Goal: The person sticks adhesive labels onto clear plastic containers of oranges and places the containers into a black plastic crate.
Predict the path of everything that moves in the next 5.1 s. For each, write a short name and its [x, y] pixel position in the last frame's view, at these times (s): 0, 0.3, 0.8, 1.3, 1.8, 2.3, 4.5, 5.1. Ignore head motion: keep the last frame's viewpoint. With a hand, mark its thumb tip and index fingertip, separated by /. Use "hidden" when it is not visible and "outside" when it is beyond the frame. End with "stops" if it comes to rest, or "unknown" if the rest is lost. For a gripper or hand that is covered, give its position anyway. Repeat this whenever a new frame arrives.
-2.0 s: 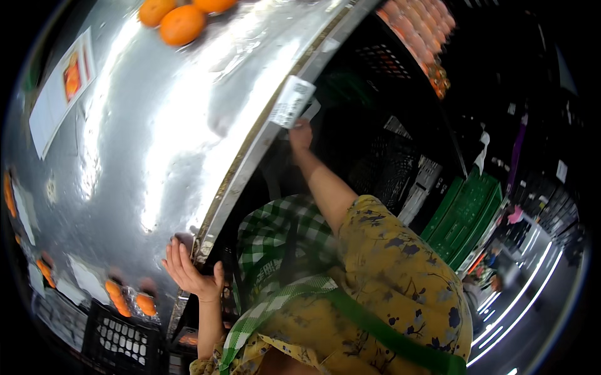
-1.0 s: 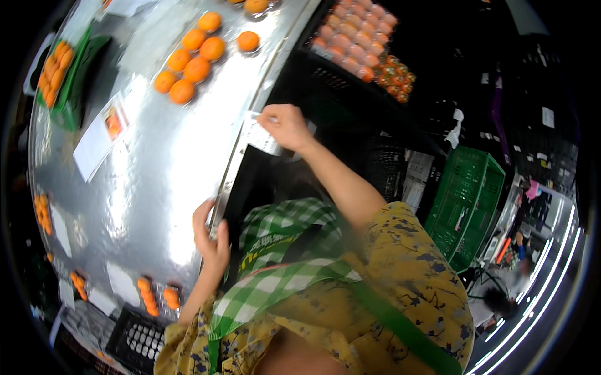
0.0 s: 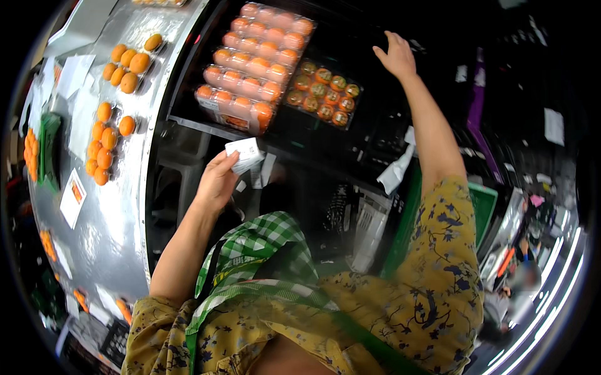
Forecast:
strip of white adhesive labels: [244, 155] [250, 145] [239, 163] [261, 128] [267, 96] [210, 126] [381, 363] [438, 275]
black plastic crate: [319, 98] [317, 107] [337, 151] [326, 185] [308, 176] [318, 164] stops
left hand: [237, 153]/[246, 145] [241, 142]/[246, 138] [230, 146]/[237, 144] [271, 104]/[274, 104] [285, 81]/[287, 83] [208, 117]/[211, 115] [300, 313]/[310, 305] [288, 164]/[294, 160]
right hand: [377, 45]/[388, 30] [351, 34]/[358, 21] [399, 89]/[410, 84] [401, 185]/[405, 191] [368, 205]/[372, 203] [348, 172]/[366, 155] unknown

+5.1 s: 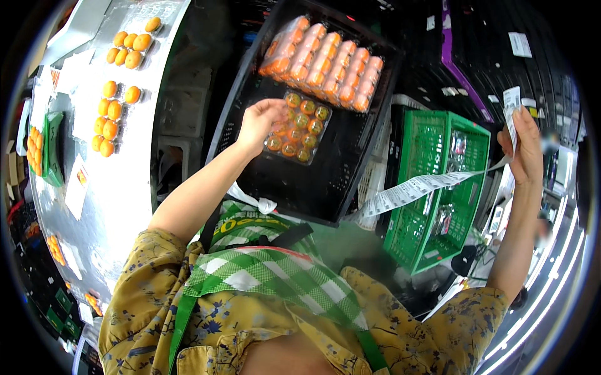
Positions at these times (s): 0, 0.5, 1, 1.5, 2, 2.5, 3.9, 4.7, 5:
strip of white adhesive labels: [441, 180] [351, 50] [346, 47] [338, 49] [342, 51] [355, 43] [358, 60] [358, 66] [357, 65]
left hand: [279, 106]/[285, 104] [309, 62]/[305, 52] [310, 57]/[299, 40] [302, 55]/[297, 38] [313, 50]/[309, 36] [314, 55]/[314, 40] [340, 68]/[328, 54] [336, 78]/[328, 61] [337, 76]/[327, 58]
right hand: [515, 112]/[505, 105] [340, 38]/[343, 44] [332, 38]/[338, 43] [319, 39]/[326, 40] [319, 40]/[328, 39] [343, 34]/[349, 40] [350, 47]/[356, 51] [332, 48]/[341, 45] [334, 47]/[342, 45]

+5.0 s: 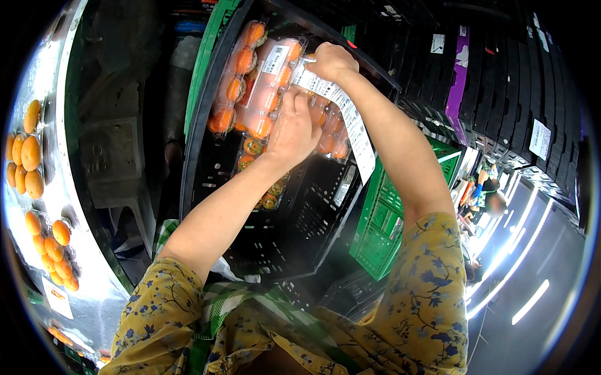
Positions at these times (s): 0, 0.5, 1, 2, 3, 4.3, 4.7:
strip of white adhesive labels: [338, 97] [351, 91] [355, 144] [360, 121] [339, 92] [346, 93] [369, 123]
clear container of oranges: [297, 96] [301, 93] [299, 98] [299, 98] [285, 91] stops
clear container of oranges: [319, 114] [319, 114] [319, 114] [324, 104] [314, 108] [317, 104] [315, 102]
left hand: [315, 127]/[300, 93] [311, 115]/[298, 83] [345, 135]/[344, 133] [336, 122]/[317, 94] [327, 140]/[311, 108] [322, 110]/[311, 74] [338, 119]/[334, 103]
right hand: [308, 68]/[319, 61] [336, 71]/[342, 75] [348, 127]/[350, 128] [355, 103]/[356, 99] [319, 73]/[329, 66] [334, 79]/[341, 79] [367, 109]/[370, 118]

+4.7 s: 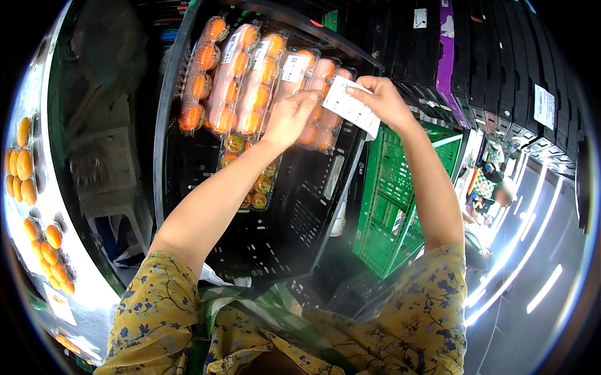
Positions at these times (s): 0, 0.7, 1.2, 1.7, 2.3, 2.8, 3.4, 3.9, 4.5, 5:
strip of white adhesive labels: [351, 106] [346, 136] [345, 126] [346, 94] [333, 86] [331, 85] [352, 98] [366, 125] [327, 136] [328, 139]
left hand: [317, 105]/[314, 91] [335, 129]/[332, 124] [326, 116]/[322, 116] [305, 112]/[312, 105] [298, 115]/[306, 101] [300, 116]/[305, 106] [301, 119]/[309, 98] [299, 119]/[310, 96] [308, 122]/[307, 107] [293, 115]/[298, 111]
right hand: [346, 91]/[352, 101] [335, 116]/[339, 118] [335, 114]/[336, 114] [335, 84]/[342, 79] [314, 77]/[327, 68] [317, 75]/[328, 65] [347, 85]/[361, 89] [362, 113]/[368, 118] [324, 135]/[327, 133] [324, 71]/[336, 76]

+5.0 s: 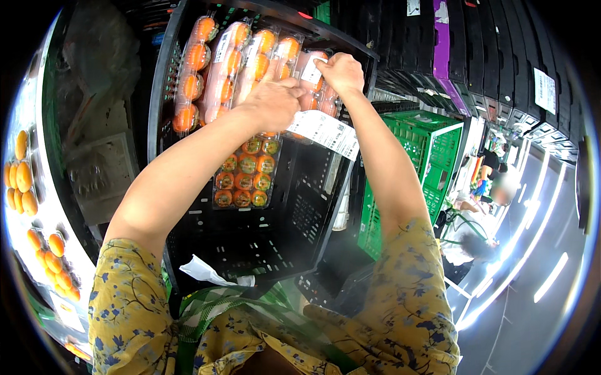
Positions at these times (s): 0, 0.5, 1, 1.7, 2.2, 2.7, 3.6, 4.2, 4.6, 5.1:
strip of white adhesive labels: [325, 132] [328, 136] [325, 133] [324, 133] [334, 137] [340, 138] [342, 135] [362, 108] [352, 88] [341, 85]
left hand: [287, 110]/[293, 106] [291, 113]/[295, 109] [282, 115]/[277, 115] [284, 116]/[278, 117] [308, 133]/[306, 131] [325, 138]/[320, 134] [323, 129]/[318, 124] [319, 124]/[322, 115] [316, 138]/[303, 122] [311, 139]/[300, 123]
right hand: [317, 63]/[330, 68] [327, 73]/[331, 72] [310, 65]/[314, 64] [312, 65]/[322, 62] [312, 98]/[314, 93] [335, 125]/[342, 128] [335, 122]/[340, 122] [358, 96]/[365, 98] [343, 74]/[353, 70] [328, 75]/[338, 65]

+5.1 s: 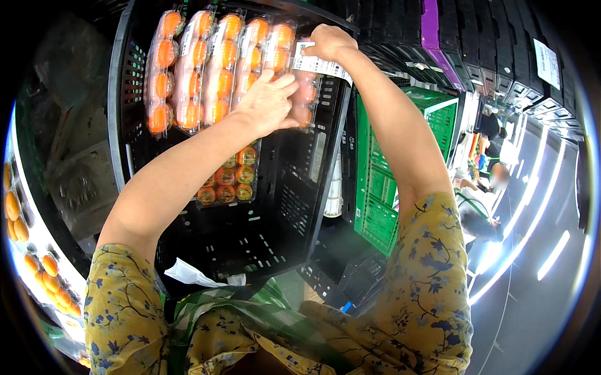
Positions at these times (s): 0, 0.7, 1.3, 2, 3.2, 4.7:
strip of white adhesive labels: [320, 64] [315, 61] [313, 62] [323, 65] [348, 188] [297, 280]
left hand: [291, 125]/[278, 108] [296, 117]/[288, 97] [287, 105]/[290, 98] [284, 110]/[287, 102] [326, 91]/[326, 60] [228, 145]/[229, 107]
right hand: [304, 54]/[315, 43] [307, 55]/[315, 43] [305, 58]/[315, 44] [310, 52]/[320, 42] [348, 177]/[361, 183] [299, 280]/[306, 275]

